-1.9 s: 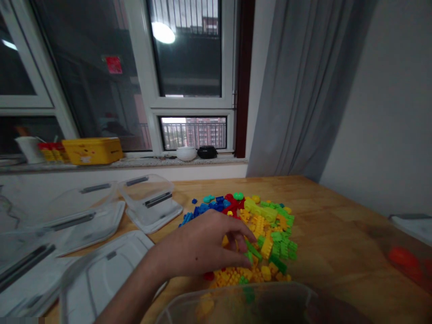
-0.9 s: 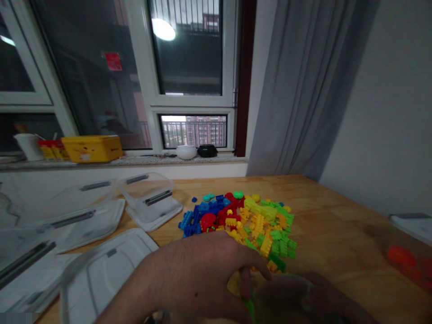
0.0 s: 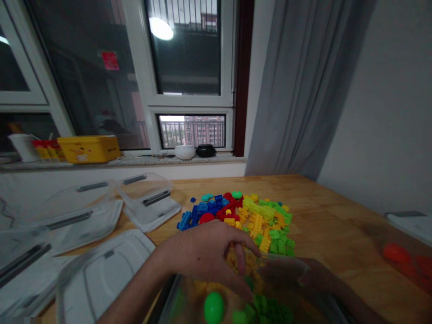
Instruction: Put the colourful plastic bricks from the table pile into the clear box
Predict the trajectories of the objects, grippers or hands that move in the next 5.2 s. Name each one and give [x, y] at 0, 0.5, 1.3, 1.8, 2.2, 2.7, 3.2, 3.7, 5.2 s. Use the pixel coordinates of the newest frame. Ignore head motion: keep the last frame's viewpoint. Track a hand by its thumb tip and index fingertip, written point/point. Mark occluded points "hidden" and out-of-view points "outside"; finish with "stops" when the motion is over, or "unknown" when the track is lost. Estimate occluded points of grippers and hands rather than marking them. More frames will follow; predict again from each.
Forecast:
chunky green brick: [286, 246] [286, 246] [284, 245] [284, 243] [285, 242] [281, 239] [293, 266] [292, 264] hidden
left hand: [259, 313]/[265, 262] [240, 279]/[249, 266] [240, 283]/[263, 265] [241, 284]/[259, 272] [241, 286]/[257, 278] [236, 277]/[257, 272] [236, 278]/[257, 272] [236, 279]/[257, 269] [239, 276]/[257, 263]

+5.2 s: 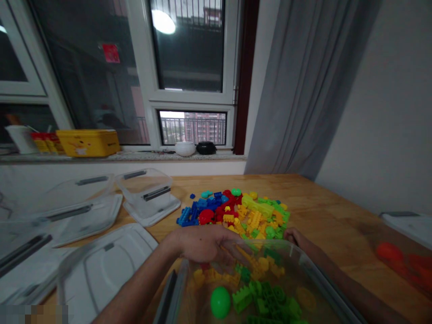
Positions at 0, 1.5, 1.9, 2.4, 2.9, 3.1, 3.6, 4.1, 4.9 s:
round lime green piece: hidden [298, 230] [297, 256] [292, 253] [280, 281] hidden hidden hidden hidden
right hand: [284, 247]/[284, 243] [300, 227]/[286, 228] [297, 251]/[281, 255] [293, 251]/[276, 249] [291, 254]/[276, 245] [289, 232]/[277, 235] [300, 217]/[300, 212] [282, 198]/[283, 197] [279, 202]/[280, 203]

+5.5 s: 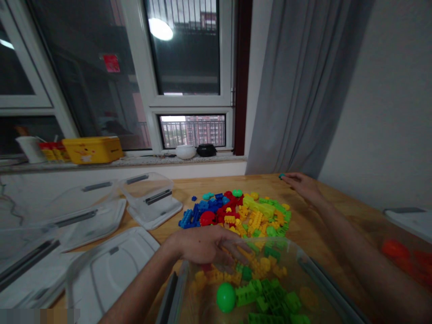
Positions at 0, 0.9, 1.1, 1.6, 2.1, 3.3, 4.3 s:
small teal brick: [281, 176] [268, 226] [270, 244] [269, 246] [243, 310] stops
long yellow-green brick: [259, 206] [259, 206] [259, 206] [259, 206] [259, 206] [259, 205] [257, 193]
right hand: [282, 177]/[283, 178] [275, 232]/[267, 222] [279, 251]/[267, 238] [277, 255]/[264, 242] [261, 190]/[260, 192] [267, 213]/[267, 206] [266, 196]/[266, 192]

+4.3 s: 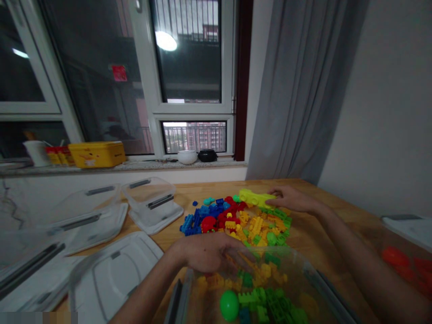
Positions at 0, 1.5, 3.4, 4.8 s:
long yellow-green brick: [258, 199] [264, 319] hidden hidden
left hand: [240, 279]/[259, 265] [236, 277]/[254, 278] [237, 274]/[256, 265] [241, 277]/[257, 264]
right hand: [267, 201]/[266, 197] [257, 311]/[257, 317] [285, 200]/[287, 199] [283, 203]/[284, 201]

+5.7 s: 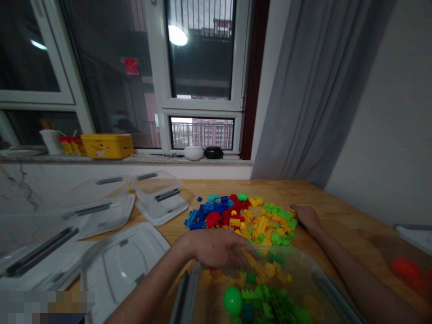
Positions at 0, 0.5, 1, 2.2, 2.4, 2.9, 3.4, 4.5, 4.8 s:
small lime green brick: [293, 213] [293, 213] hidden hidden [292, 213] [275, 207] [273, 263] hidden hidden
right hand: [289, 203]/[291, 202] [287, 204]/[289, 205] [282, 208]/[286, 215] unknown

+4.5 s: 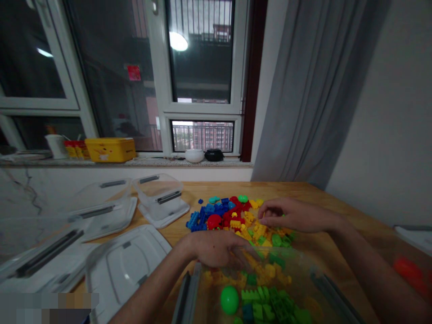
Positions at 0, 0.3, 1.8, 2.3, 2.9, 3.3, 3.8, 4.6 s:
clear plastic box: [271, 289] [271, 289] [263, 288] stops
left hand: [244, 270]/[261, 262] [243, 272]/[262, 264] [240, 279]/[261, 268] unknown
right hand: [259, 223]/[259, 225] [258, 235]/[260, 235] [261, 250]/[255, 250] [259, 249]/[257, 247] [258, 248]/[255, 246] [262, 253]/[258, 254] [262, 253]/[258, 256] [266, 249]/[257, 253]

